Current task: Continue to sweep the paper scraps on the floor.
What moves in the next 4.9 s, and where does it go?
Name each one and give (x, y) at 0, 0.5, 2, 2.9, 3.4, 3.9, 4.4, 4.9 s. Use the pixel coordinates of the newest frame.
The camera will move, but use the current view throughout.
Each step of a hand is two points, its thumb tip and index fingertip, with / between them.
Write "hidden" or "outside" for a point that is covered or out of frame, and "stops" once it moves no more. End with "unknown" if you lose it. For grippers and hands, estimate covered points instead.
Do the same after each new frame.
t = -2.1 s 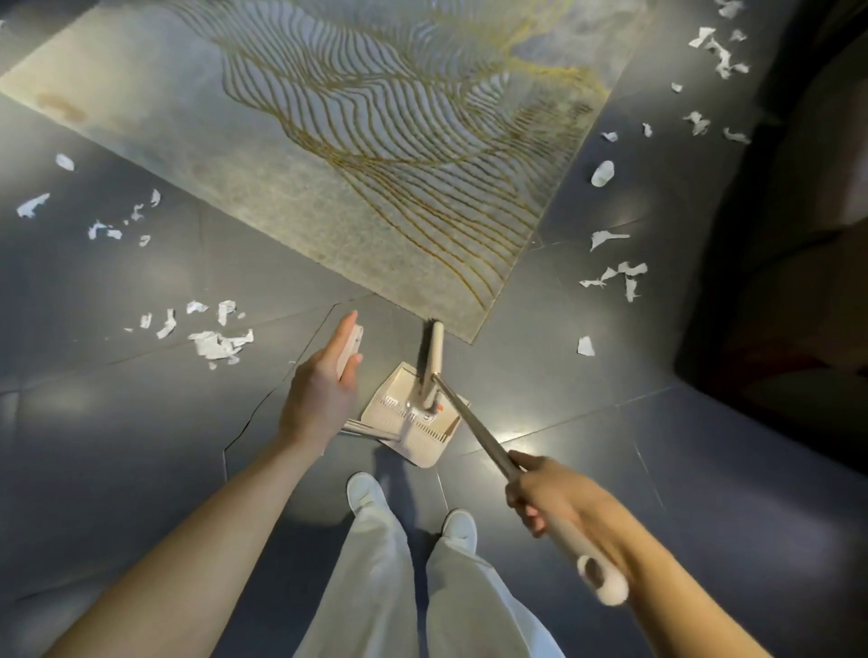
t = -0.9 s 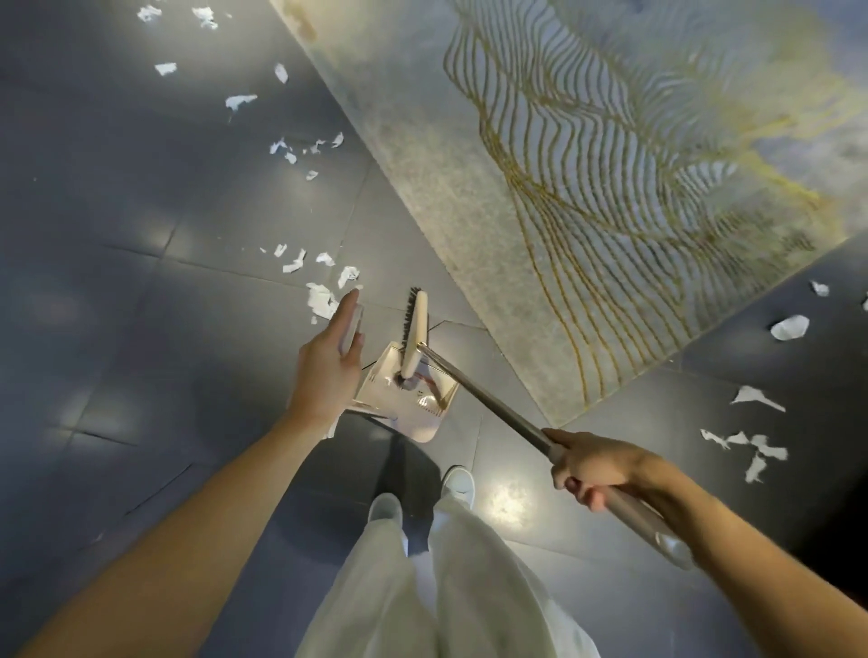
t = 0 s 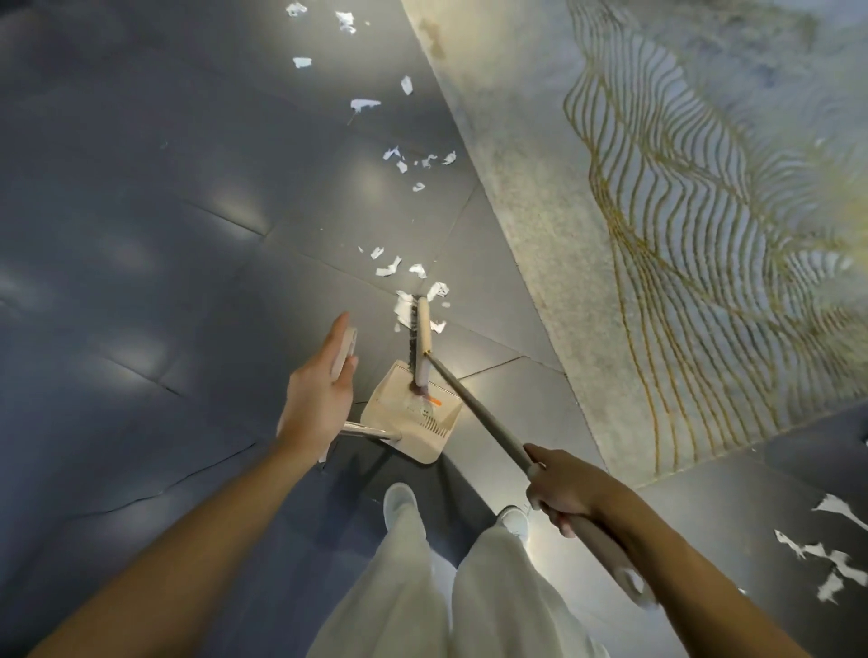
long-handled broom: (486, 415) (488, 262) (371, 355) (370, 209) (355, 144) (280, 152) (248, 144) (387, 148)
beige long-handled dustpan: (410, 414) (385, 314) (299, 336) (295, 169) (253, 137) (165, 134) (163, 122) (258, 102)
left hand: (352, 353)/(344, 308) (332, 257)/(317, 218) (265, 252)/(261, 213) (253, 108)/(246, 77) (198, 90)/(193, 60) (105, 84)/(103, 58) (124, 77)/(125, 41) (236, 51)/(246, 21)
right hand: (530, 497)/(514, 463) (523, 302)/(513, 290) (395, 408)/(390, 380) (397, 244)/(388, 229) (376, 176)/(377, 160) (290, 179)/(296, 172) (269, 175)/(270, 156) (385, 180)/(401, 177)

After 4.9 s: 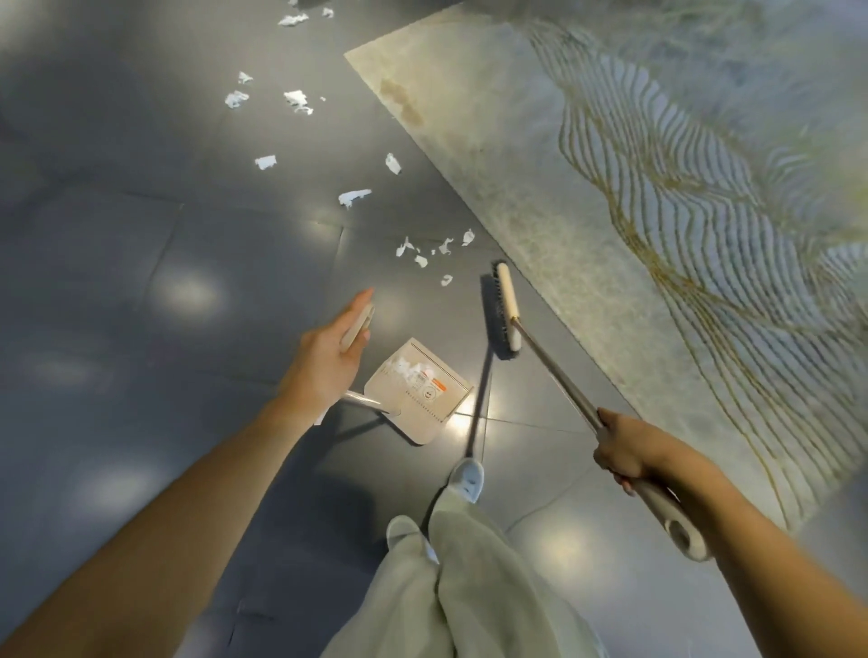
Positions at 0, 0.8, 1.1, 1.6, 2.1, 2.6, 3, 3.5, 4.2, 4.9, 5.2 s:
long-handled broom: (564, 381) (534, 295) (501, 205) (416, 177) (422, 173) (408, 207) (397, 178) (368, 171) (377, 94) outside outside
beige long-handled dustpan: (415, 392) (434, 290) (376, 207) (329, 131) (334, 132) (345, 144) (325, 134) (302, 126) (283, 92) (287, 24) (283, 18)
white paper scrap: (392, 163) (392, 163) (392, 163) (392, 163) (392, 163) (392, 163) (392, 163) (392, 163) (392, 163) (363, 73) outside
left hand: (364, 331)/(367, 289) (370, 210)/(371, 170) (318, 127)/(319, 90) (308, 61)/(317, 35) (307, 62)/(320, 36) (332, 80)/(346, 54) (285, 73)/(296, 43) (273, 59)/(279, 20) (229, 31)/outside outside outside
right hand: (606, 450)/(593, 414) (569, 349)/(550, 322) (522, 248)/(515, 236) (417, 210)/(426, 202) (431, 209)/(439, 196) (403, 244)/(418, 233) (406, 214)/(417, 196) (372, 202)/(376, 202) (390, 117)/(399, 112) (406, 13)/(400, 13) (408, 16)/(404, 18)

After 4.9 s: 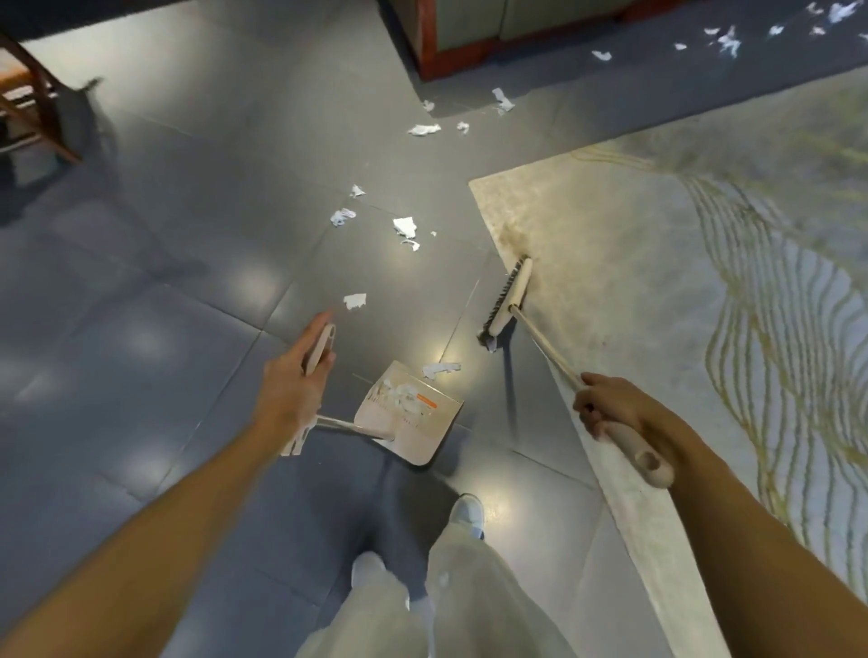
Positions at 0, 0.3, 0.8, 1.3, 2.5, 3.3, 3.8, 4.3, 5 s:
long-handled broom: (556, 360) (554, 359) (436, 431) (402, 372) (365, 204) (358, 177) (335, 108) (303, 104) (318, 27)
beige long-handled dustpan: (407, 414) (403, 402) (368, 404) (295, 378) (263, 199) (274, 106) (224, 89) (209, 56) outside
left hand: (330, 350)/(328, 311) (335, 345)/(331, 308) (329, 324)/(330, 285) (240, 323)/(241, 283) (187, 151)/(181, 120) (263, 46)/(269, 18) (197, 45)/(203, 19) (157, 22)/outside outside
right hand: (583, 408)/(572, 387) (585, 414)/(575, 394) (469, 490)/(455, 452) (434, 435)/(429, 380) (407, 242)/(401, 223) (378, 207)/(385, 193) (351, 132)/(362, 125) (325, 127)/(327, 125) (335, 53)/(341, 43)

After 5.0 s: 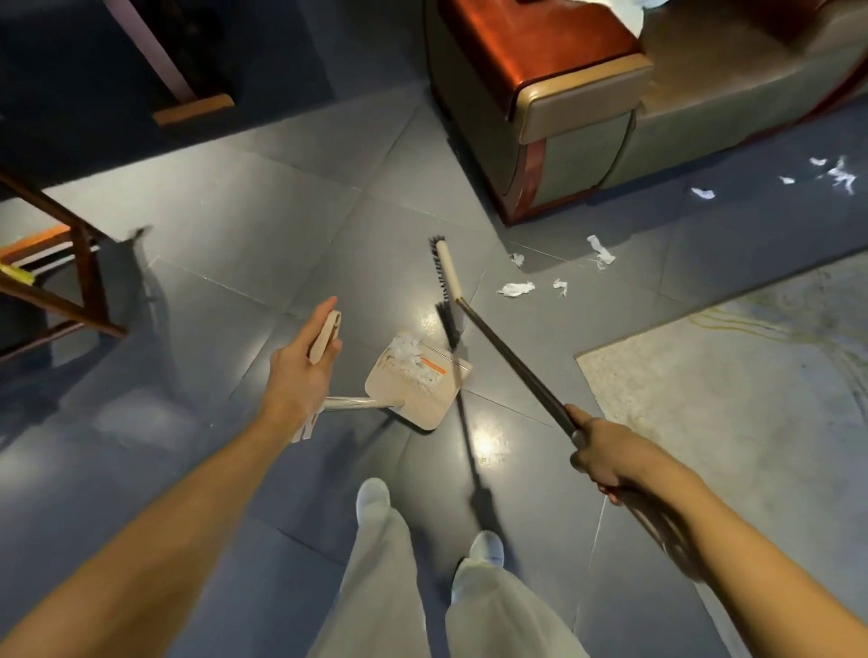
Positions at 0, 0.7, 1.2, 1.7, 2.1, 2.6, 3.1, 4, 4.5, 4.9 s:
long-handled broom: (532, 381) (372, 365) (337, 367) (528, 262) (607, 222) (557, 215) (560, 176) (661, 161) (686, 159) (779, 129)
beige long-handled dustpan: (416, 381) (249, 373) (245, 328) (411, 219) (491, 182) (509, 136) (480, 109) (573, 92) (669, 91) (731, 72)
long white paper scrap: (599, 251) (599, 251) (599, 251) (599, 251) (599, 251) (599, 251) (599, 251) (622, 107) hidden hidden
left hand: (335, 337)/(339, 298) (205, 322)/(209, 289) (227, 275)/(237, 239) (385, 160)/(394, 131) (473, 115)/(482, 95) (514, 73)/(522, 56) (474, 62)/(485, 44) (572, 44)/(589, 28) (676, 41)/(694, 25) (724, 18)/(741, 2)
right hand: (582, 454)/(563, 402) (381, 411)/(391, 387) (357, 436)/(367, 393) (537, 315)/(539, 291) (618, 269)/(614, 255) (575, 251)/(572, 244) (549, 205)/(561, 203) (663, 186)/(666, 183) (702, 180)/(688, 184) (785, 155)/(776, 156)

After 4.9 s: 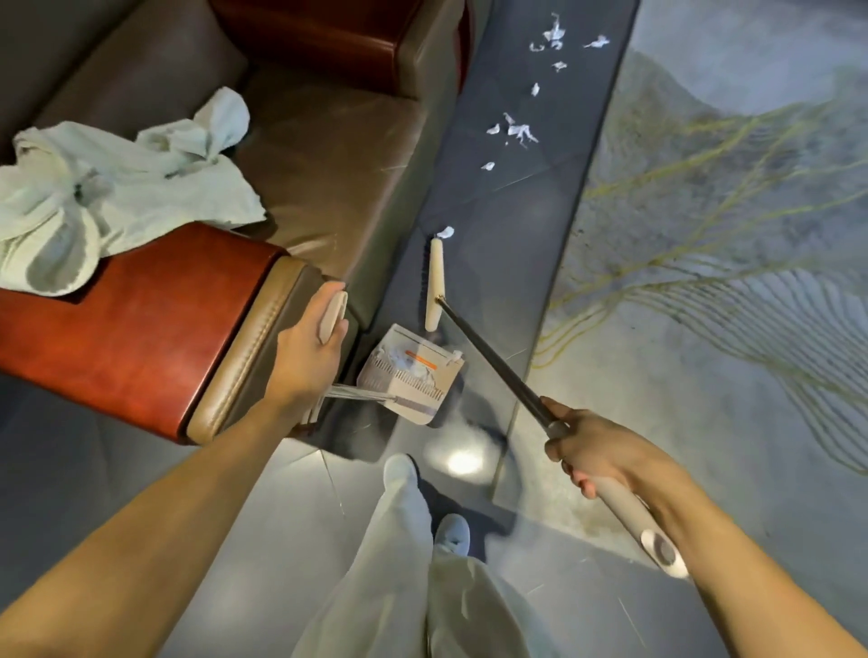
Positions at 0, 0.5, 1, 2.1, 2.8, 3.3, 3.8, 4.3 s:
long-handled broom: (510, 377) (534, 244) (515, 134) (531, 262) (488, 305) (576, 153) (620, 3) outside
beige long-handled dustpan: (410, 374) (422, 237) (440, 162) (398, 243) (410, 255) (459, 145) (532, 16) outside
left hand: (342, 319)/(342, 285) (374, 188)/(371, 157) (388, 124)/(387, 102) (380, 191)/(395, 162) (401, 193)/(411, 163) (430, 93)/(436, 68) outside outside
right hand: (551, 444)/(532, 404) (558, 291)/(544, 268) (535, 164)/(525, 162) (564, 312)/(554, 280) (521, 357)/(506, 330) (596, 187)/(585, 169) (646, 21)/(631, 33) (618, 2)/(609, 13)

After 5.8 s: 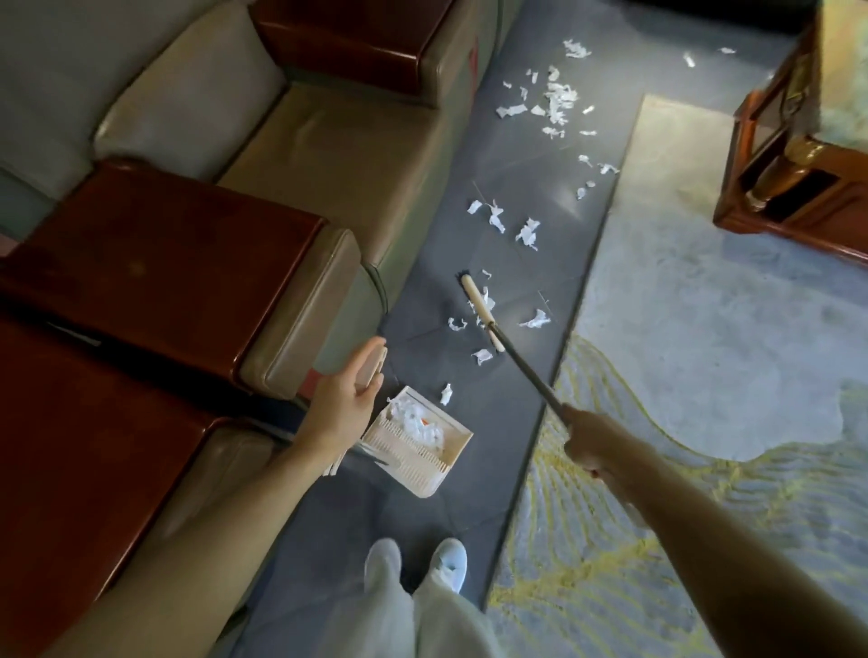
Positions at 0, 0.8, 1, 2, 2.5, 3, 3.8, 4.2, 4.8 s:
long-handled broom: (534, 379) (552, 318) (556, 272) (538, 340) (619, 284) (576, 306) (552, 240) (501, 275) (503, 359)
beige long-handled dustpan: (415, 441) (434, 320) (438, 305) (428, 297) (490, 276) (510, 263) (451, 273) (423, 275) (415, 304)
left hand: (379, 373)/(380, 339) (399, 272)/(402, 244) (392, 268)/(395, 243) (391, 235)/(396, 212) (462, 215)/(468, 192) (483, 201)/(489, 178) (377, 247)/(388, 213) (370, 240)/(371, 218) (384, 256)/(396, 231)
right hand: (582, 437)/(556, 404) (599, 373)/(575, 341) (597, 320)/(581, 312) (599, 391)/(564, 357) (656, 325)/(640, 305) (635, 346)/(599, 321) (585, 273)/(574, 268) (540, 303)/(521, 294) (545, 424)/(527, 383)

